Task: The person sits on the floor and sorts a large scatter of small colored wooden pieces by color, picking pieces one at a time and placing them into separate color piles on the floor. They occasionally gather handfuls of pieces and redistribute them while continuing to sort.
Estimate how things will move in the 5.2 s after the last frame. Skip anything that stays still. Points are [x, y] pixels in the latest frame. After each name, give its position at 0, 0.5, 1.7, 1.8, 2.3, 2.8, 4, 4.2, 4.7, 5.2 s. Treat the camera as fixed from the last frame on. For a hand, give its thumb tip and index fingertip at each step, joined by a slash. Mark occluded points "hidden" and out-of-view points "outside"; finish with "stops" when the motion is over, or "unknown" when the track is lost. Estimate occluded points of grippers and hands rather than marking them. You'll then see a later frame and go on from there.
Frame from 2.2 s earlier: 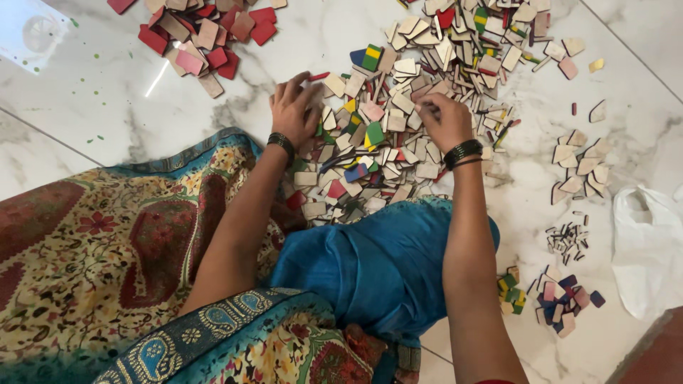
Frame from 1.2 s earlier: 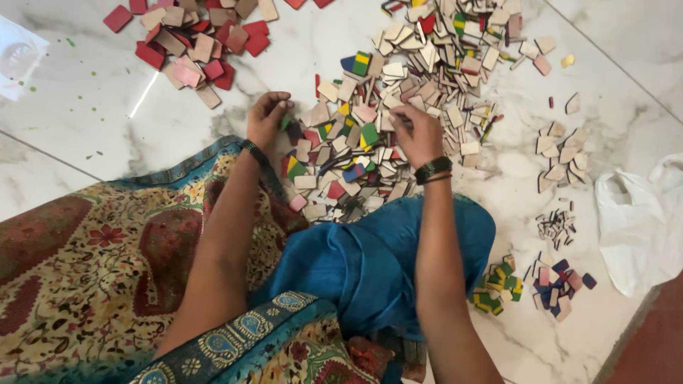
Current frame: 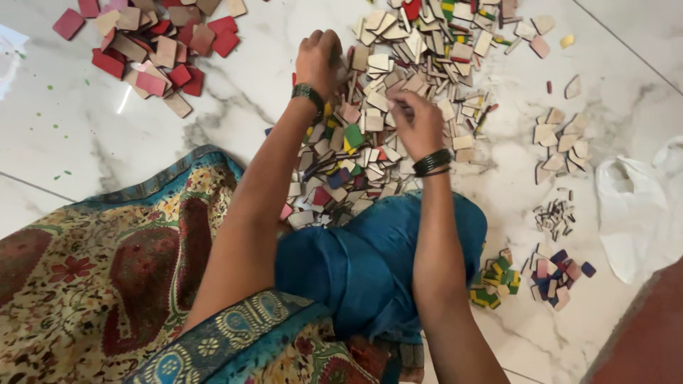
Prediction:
green tile with yellow stripe: hidden hidden hidden hidden hidden hidden [353, 153] [348, 152] [308, 131] hidden
yellow wooden tile: hidden hidden hidden hidden hidden hidden hidden hidden [342, 163] [326, 195]
left hand: [337, 60]/[337, 44] [449, 199]/[454, 174] [294, 121]/[289, 106] [280, 142]/[277, 123] [282, 165]/[282, 139] [302, 159]/[301, 151] [334, 177]/[324, 172] [339, 176]/[339, 142] [309, 128]/[312, 117] [326, 142]/[335, 128]
right hand: [390, 104]/[390, 98] [449, 151]/[417, 131] [459, 214]/[462, 195] [364, 181]/[361, 169] [317, 218]/[316, 202] [295, 249]/[302, 243] [363, 153]/[370, 145] [360, 156]/[364, 143] [376, 145]/[371, 138] [383, 149]/[381, 126]

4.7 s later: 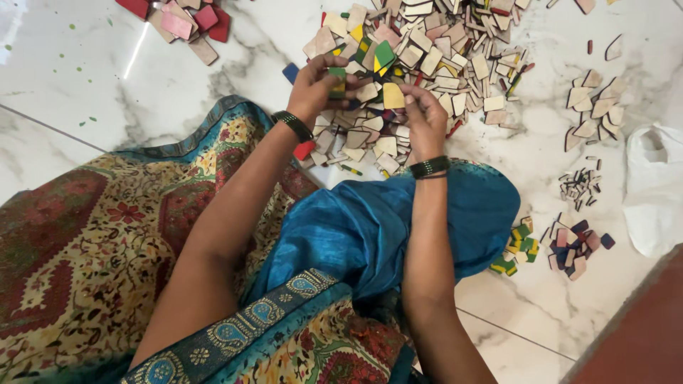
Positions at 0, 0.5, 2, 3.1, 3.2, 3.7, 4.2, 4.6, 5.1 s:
yellow wooden tile: [393, 96] [374, 130] [374, 130] [374, 130] [374, 130] [374, 130] hidden hidden hidden
green tile with yellow stripe: hidden hidden hidden [432, 45] [420, 38] [398, 49] [400, 75] [418, 61] hidden
left hand: [339, 78]/[342, 66] [356, 94]/[365, 79] [341, 101]/[337, 78] [366, 63]/[351, 47] [372, 67]/[350, 35] [361, 61]/[352, 49] [354, 19]/[398, 15] [367, 41]/[433, 29] [476, 173]/[509, 136]
right hand: [408, 98]/[403, 91] [412, 105]/[411, 80] [413, 67]/[418, 41] [417, 43]/[426, 30] [410, 43]/[414, 21] [391, 58]/[398, 35] [470, 46]/[427, 34] [469, 79]/[425, 59] [493, 145]/[491, 115]

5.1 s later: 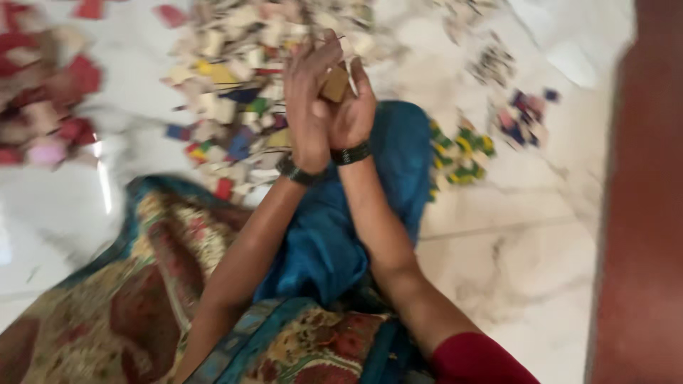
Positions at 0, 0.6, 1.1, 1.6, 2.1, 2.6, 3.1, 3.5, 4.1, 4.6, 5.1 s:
handful of mixed wooden tiles: hidden hidden hidden [256, 120] [256, 120] [256, 104] [254, 94] hidden hidden hidden hidden
handful of mixed wooden tiles: hidden hidden hidden hidden hidden hidden [273, 137] [273, 137] [264, 110] [270, 98] hidden
plain rectangular wooden tile: hidden hidden hidden hidden hidden hidden hidden hidden [286, 85] [319, 50] hidden
left hand: [320, 107]/[339, 58] [408, 142]/[437, 137] [343, 81]/[359, 71] [167, 85]/[176, 86] [176, 100]/[179, 102] [213, 96]/[235, 89] [183, 83]/[210, 90] [229, 133]/[223, 142] [219, 79]/[254, 91] [239, 121]/[219, 114] [300, 168]/[316, 149]
right hand: [360, 74]/[340, 50] [515, 169]/[503, 152] [541, 113]/[539, 104] [321, 41]/[318, 33] [318, 54]/[322, 69] [278, 60]/[273, 69] [313, 37]/[303, 51] [321, 94]/[344, 97] [290, 43]/[263, 57] [356, 11]/[309, 14] outside/[352, 3]

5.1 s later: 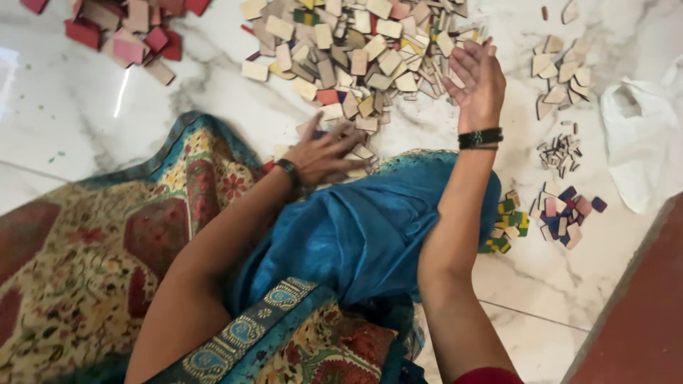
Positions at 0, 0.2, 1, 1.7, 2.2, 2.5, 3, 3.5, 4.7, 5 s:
green tile with yellow stripe: hidden hidden hidden hidden [389, 29] [349, 43] [347, 54] [357, 52] hidden hidden
left hand: [343, 170]/[366, 160] [326, 117]/[336, 103] [299, 86]/[270, 51] [366, 55]/[370, 29] [356, 49]/[359, 36] [306, 12]/[355, 0] [302, 12]/[347, 4] [341, 43]/[338, 32] [310, 26]/[298, 18] [309, 40]/[304, 27]
right hand: [493, 51]/[466, 45] [489, 44]/[470, 43] [385, 61]/[391, 48] [411, 31]/[403, 12] [393, 35]/[393, 11] [419, 2]/outside [415, 2]/outside [390, 24]/outside [370, 31]/[368, 10] [359, 40]/[366, 4]

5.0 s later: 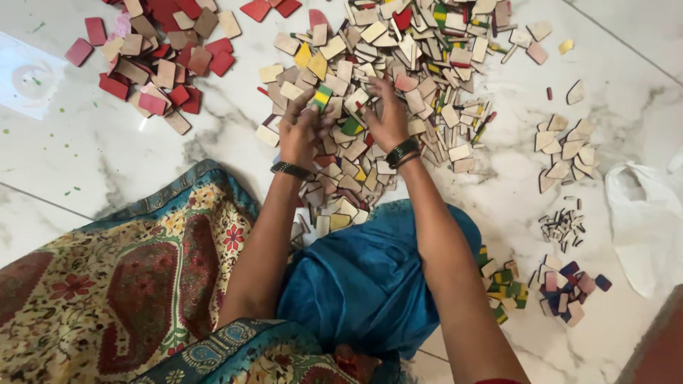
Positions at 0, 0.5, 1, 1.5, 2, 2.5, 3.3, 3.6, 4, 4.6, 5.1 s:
bunch of green and yellow tiles: [320, 99] [317, 126] [316, 129] [321, 126] [328, 124] [295, 106] [325, 115] [336, 125] [307, 117] [323, 119] [358, 127]
left hand: [316, 109]/[313, 96] [305, 100]/[329, 94] [291, 101]/[326, 97] [286, 100]/[324, 92] [332, 131]/[336, 100] [306, 110]/[313, 88] [333, 117]/[333, 93] [328, 101]/[343, 99] [300, 98]/[307, 89] [330, 113]/[331, 105] [314, 102]/[372, 90]
right hand: [365, 109]/[373, 80] [373, 100]/[369, 88] [367, 121]/[361, 83] [375, 122]/[372, 71] [380, 110]/[366, 87] [368, 124]/[360, 106] [385, 112]/[388, 91] [386, 102]/[390, 77] [432, 103]/[425, 96] [418, 122]/[405, 108] [430, 128]/[407, 110]

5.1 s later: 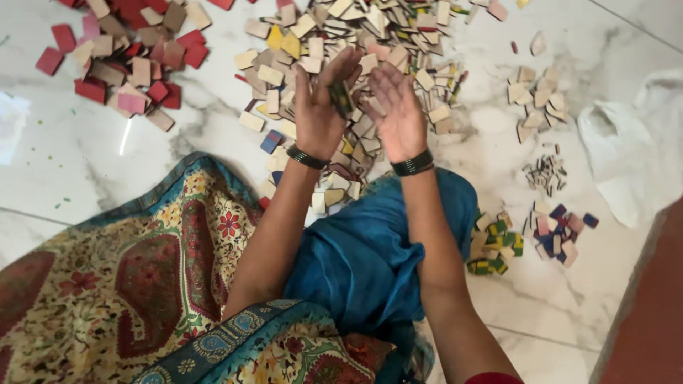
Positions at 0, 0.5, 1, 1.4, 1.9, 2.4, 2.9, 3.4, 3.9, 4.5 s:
bunch of green and yellow tiles: [340, 98] [401, 152] [513, 265] [497, 246] stops
handful of mixed wooden tiles: hidden hidden hidden hidden [325, 157] [325, 157] [315, 140] [316, 143] [319, 149] [314, 153]
plain rectangular wooden tile: hidden hidden hidden hidden hidden hidden [342, 124] [353, 124] [357, 133] hidden
left hand: [297, 68]/[350, 52] [365, 132]/[441, 117] [414, 159]/[451, 166] [395, 158]/[411, 158] [283, 136]/[266, 123] [299, 173]/[282, 115] [301, 163]/[290, 119] [285, 149]/[284, 130] stops
right hand: [409, 83]/[385, 71] [435, 140]/[415, 134] [566, 284]/[541, 260] [597, 294]/[570, 278] [399, 107]/[387, 110] [376, 124]/[380, 104] [340, 135]/[339, 109] [353, 133]/[351, 111] [357, 133]/[351, 119] [306, 178]/[321, 138]

